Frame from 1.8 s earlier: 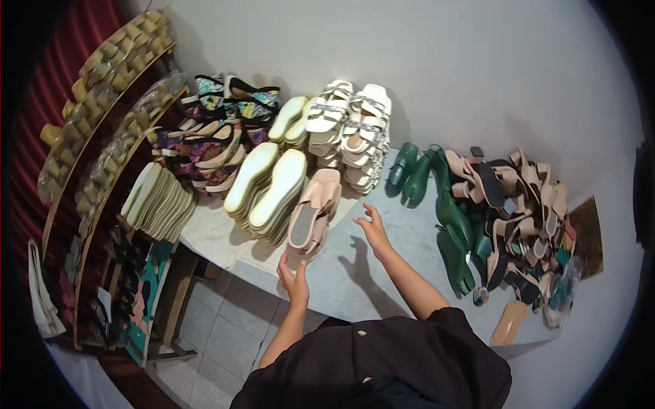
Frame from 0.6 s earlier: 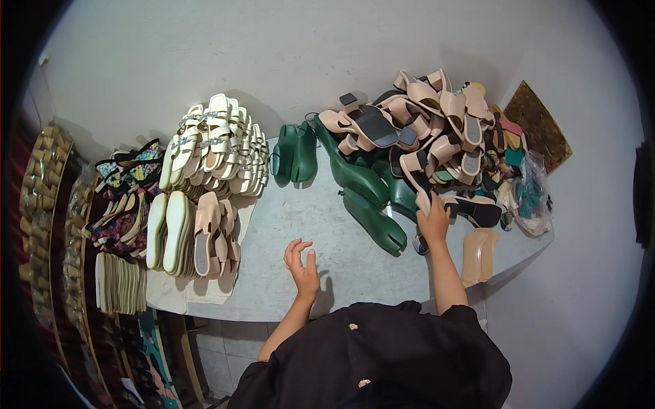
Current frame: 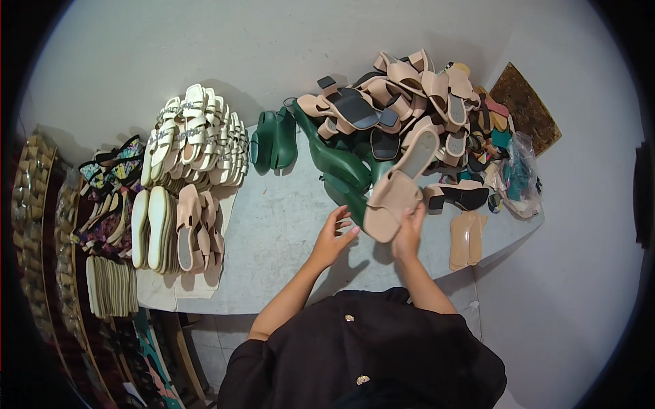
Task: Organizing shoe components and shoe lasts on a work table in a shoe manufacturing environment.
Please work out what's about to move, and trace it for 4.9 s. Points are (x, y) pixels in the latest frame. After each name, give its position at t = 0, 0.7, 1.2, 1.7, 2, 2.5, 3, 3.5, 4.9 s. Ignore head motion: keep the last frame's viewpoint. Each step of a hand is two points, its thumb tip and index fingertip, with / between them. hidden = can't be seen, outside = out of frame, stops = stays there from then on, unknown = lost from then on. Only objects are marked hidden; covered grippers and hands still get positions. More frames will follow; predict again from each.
pink block-heel sandal: (401, 186) (324, 249) (321, 246) (321, 246) (323, 255) (320, 258) (324, 258) (312, 268) (196, 238)
pink block-heel sandal: (457, 195) (453, 203) (439, 192) (317, 231) (317, 238) (316, 243) (320, 243) (304, 255) (173, 216)
left hand: (353, 226)/(350, 213) (296, 262)/(301, 256) (286, 250)/(276, 241) (260, 252)/(266, 245) (301, 266)/(276, 245) (298, 265)/(290, 243) (312, 267)/(309, 242) (308, 276)/(295, 253) (180, 233)/(183, 227)
right hand: (407, 209)/(412, 197) (456, 206)/(453, 189) (450, 196)/(445, 187) (311, 253)/(297, 246) (312, 264)/(298, 250) (347, 234)/(356, 207) (351, 241)/(352, 237) (323, 252)/(318, 249) (183, 217)/(196, 200)

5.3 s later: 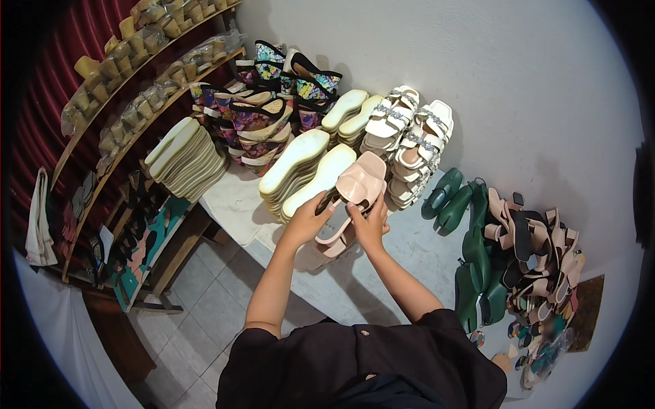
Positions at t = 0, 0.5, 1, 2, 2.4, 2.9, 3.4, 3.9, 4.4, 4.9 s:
pink block-heel sandal: (343, 230) (347, 229) (357, 217) stops
pink block-heel sandal: hidden hidden hidden hidden (537, 240) (545, 244) (430, 277) (412, 283) (421, 310) (423, 293)
pink block-heel sandal: (499, 210) (499, 210) (499, 210) (499, 210) (499, 210) (499, 210) (499, 210) (501, 215) (474, 280) (424, 279)
left hand: (333, 209)/(325, 195) (307, 215)/(299, 197) (304, 255)/(275, 234) (437, 296)/(438, 273) (426, 289)/(428, 274) (429, 287)/(432, 274) (427, 288)/(425, 279) (407, 293)/(400, 277) (438, 303)/(444, 264) (417, 283)/(409, 281)
right hand: (349, 206)/(381, 193) (353, 215)/(389, 199) (410, 260)/(437, 241) (485, 315)/(497, 306) (515, 262)/(530, 243) (552, 234)/(558, 229) (478, 240)/(485, 236) (502, 232)/(514, 233) (512, 283)/(510, 258) (431, 285)/(444, 266)

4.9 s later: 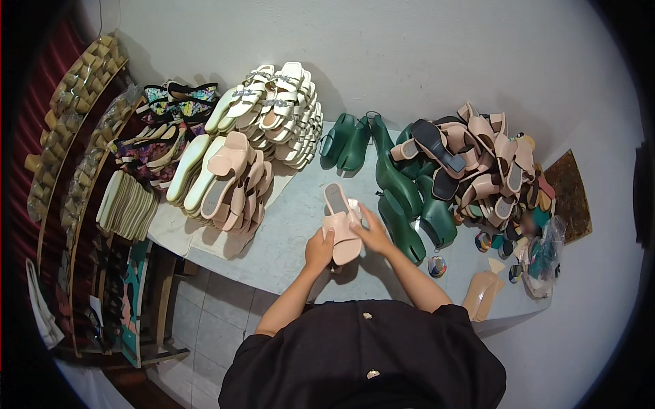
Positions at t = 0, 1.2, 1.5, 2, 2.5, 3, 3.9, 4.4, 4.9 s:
pink block-heel sandal: (346, 238) (289, 212) (284, 204) stops
pink block-heel sandal: (341, 224) (281, 205) (276, 196) stops
pink block-heel sandal: (436, 146) (436, 146) (436, 146) (436, 146) (436, 146) (438, 148) (331, 214) (347, 231) (349, 230)
pink block-heel sandal: hidden hidden hidden hidden (504, 156) (504, 156) (504, 156) (506, 152) (463, 116)
left hand: (332, 230)/(330, 232) (280, 226)/(274, 215) (270, 223)/(264, 217) (263, 226)/(258, 222) (287, 249)/(271, 244) (334, 221)/(324, 209) (344, 227)/(341, 226) (354, 244)/(354, 243) (332, 227)/(319, 217)
right hand: (349, 228)/(360, 205) (282, 226)/(290, 212) (278, 219)/(288, 205) (276, 221)/(287, 216) (332, 194)/(330, 201) (451, 180)/(462, 163) (390, 207)/(399, 198) (502, 171)/(506, 165) (483, 160)/(487, 151)

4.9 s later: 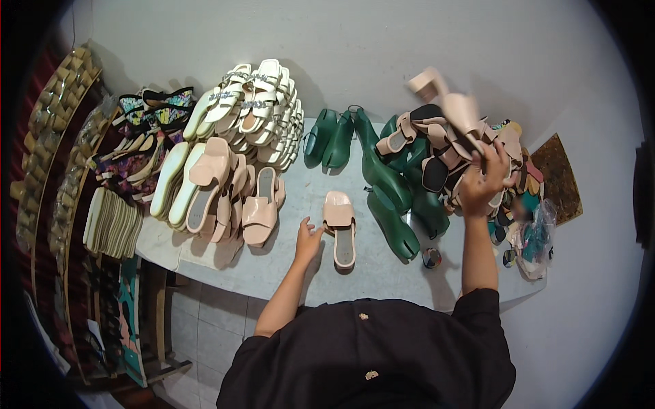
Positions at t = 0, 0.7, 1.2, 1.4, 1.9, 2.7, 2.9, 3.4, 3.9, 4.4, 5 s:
pink block-heel sandal: (340, 229) (338, 231) (342, 231) (333, 229) (262, 208) (257, 203) stops
pink block-heel sandal: (454, 110) (345, 225) (345, 225) (335, 222) (263, 196) (252, 195) stops
pink block-heel sandal: hidden (463, 130) (463, 130) (463, 130) (463, 130) (463, 130) (463, 130) (463, 130) (463, 130) (463, 130) (396, 195)
left hand: (323, 228)/(307, 219) (327, 226)/(328, 222) (351, 243)/(350, 232) (339, 245)/(334, 233) (260, 222)/(260, 207) (246, 230)/(236, 225) (246, 237)/(236, 230) (248, 238)/(237, 228) (267, 248)/(236, 239) (324, 223)/(294, 203) (345, 217)/(355, 219)
right hand: (475, 153)/(479, 144) (344, 272)/(341, 265) (351, 244)/(359, 237) (342, 246)/(346, 236) (267, 228)/(279, 210) (255, 223)/(271, 207) (252, 224)/(268, 207) (246, 229)/(268, 208) (269, 225)/(285, 201) (427, 166)/(444, 140) (393, 233)/(385, 225)

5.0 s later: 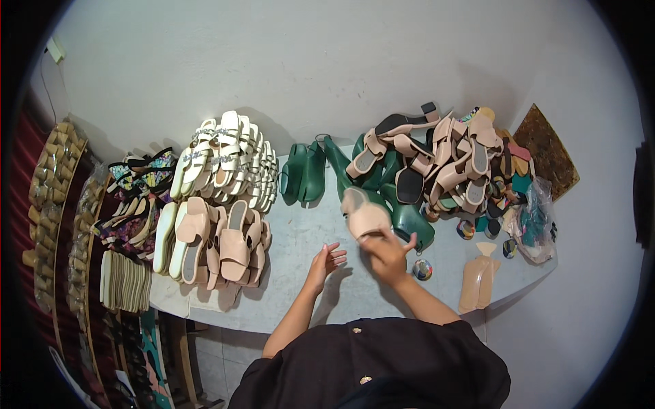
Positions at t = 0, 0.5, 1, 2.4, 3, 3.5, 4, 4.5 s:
pink block-heel sandal: (366, 217) (346, 261) (345, 258) (345, 283) (348, 277) (347, 278) (339, 274) (330, 273)
pink block-heel sandal: (481, 142) (481, 142) (481, 141) (338, 255) (342, 254) (340, 256) (347, 260) (371, 260)
left hand: (324, 246)/(336, 246) (323, 269)/(322, 264) (357, 280)/(347, 253) (338, 260)/(334, 253) (336, 258)/(324, 250) (337, 271)/(332, 261) (342, 275)/(343, 268) (329, 280)/(330, 264)
right hand: (372, 253)/(361, 248) (361, 284)/(354, 275) (467, 165)/(490, 164) (354, 268)/(356, 251) (353, 277)/(364, 253) (355, 273)/(364, 255) (365, 260)/(370, 248) (393, 248)/(380, 239)

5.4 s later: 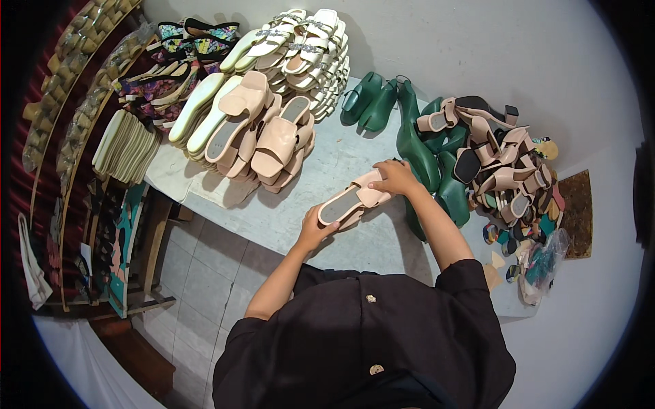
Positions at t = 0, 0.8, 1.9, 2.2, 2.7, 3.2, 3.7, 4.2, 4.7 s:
pink block-heel sandal: (354, 212) (356, 213) (313, 175) (311, 141) (284, 130) (283, 140) (291, 143) (292, 144) (281, 141)
pink block-heel sandal: (357, 196) (358, 202) (329, 159) (315, 126) (292, 118) (289, 127) (299, 130) (301, 130) (285, 128)
left hand: (339, 227)/(328, 204) (352, 208)/(350, 195) (298, 167)/(291, 146) (232, 139)/(221, 119) (247, 135)/(239, 112) (245, 132)/(236, 109) (245, 135)/(236, 110) (241, 135)/(231, 111) (241, 136)/(230, 112)
right hand: (371, 187)/(374, 171) (368, 225)/(372, 221) (319, 177)/(318, 168) (306, 142)/(309, 142) (285, 123)/(291, 137) (280, 131)/(302, 141) (291, 129)/(314, 121) (303, 124)/(334, 120) (294, 136)/(312, 114)

